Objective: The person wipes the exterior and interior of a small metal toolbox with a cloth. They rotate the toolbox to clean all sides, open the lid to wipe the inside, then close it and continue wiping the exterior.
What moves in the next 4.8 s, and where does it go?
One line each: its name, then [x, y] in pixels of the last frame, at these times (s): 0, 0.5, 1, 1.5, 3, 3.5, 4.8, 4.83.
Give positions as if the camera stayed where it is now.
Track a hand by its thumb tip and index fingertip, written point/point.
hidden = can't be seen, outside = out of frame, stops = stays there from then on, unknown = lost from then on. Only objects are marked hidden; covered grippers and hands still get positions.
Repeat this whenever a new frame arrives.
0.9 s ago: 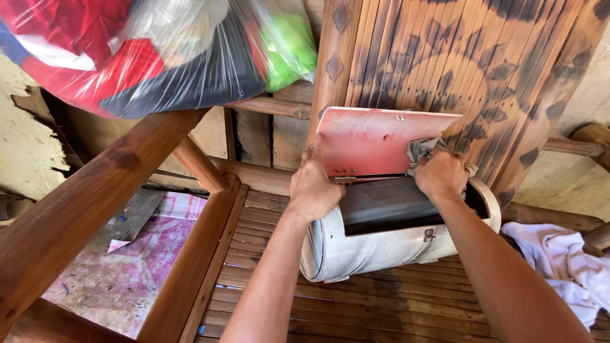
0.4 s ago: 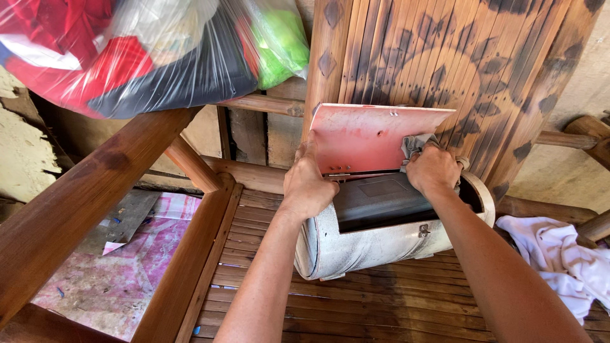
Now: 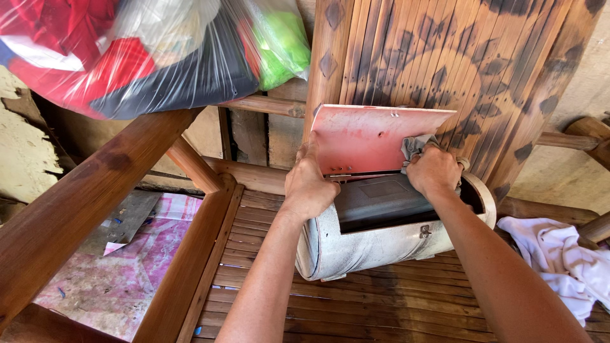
grey wiping cloth: [418, 149] [416, 150] [408, 146] [408, 151] [415, 152] [410, 153] [390, 179] [378, 175]
right hand: [415, 159]/[424, 158] [414, 161]/[421, 153] [406, 161]/[410, 148] [406, 164]/[408, 153] [407, 160]/[417, 156] [407, 163]/[411, 151] [389, 179]/[400, 204] [375, 183]/[388, 207]

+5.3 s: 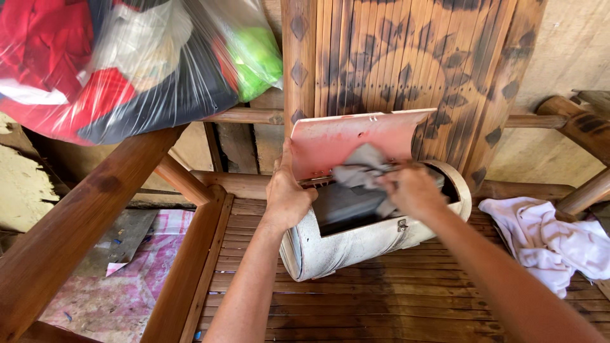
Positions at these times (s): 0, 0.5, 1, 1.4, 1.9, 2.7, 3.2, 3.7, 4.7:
grey wiping cloth: [367, 173] [450, 167] [437, 194] [454, 220] [497, 278] [469, 289] stops
left hand: [308, 194]/[280, 139] [308, 195]/[283, 138] [305, 195]/[306, 146] [300, 180]/[314, 155] [315, 163]/[313, 168] [343, 272]/[327, 177] [339, 275]/[324, 181] [339, 272]/[325, 183] [335, 268]/[325, 187]
right hand: [386, 185]/[384, 190] [457, 173]/[456, 158] [425, 165]/[426, 164] [471, 190]/[471, 198] [448, 192]/[463, 199] [403, 252]/[399, 174] [389, 219]/[397, 170] [394, 228]/[384, 171] [388, 239]/[377, 179]

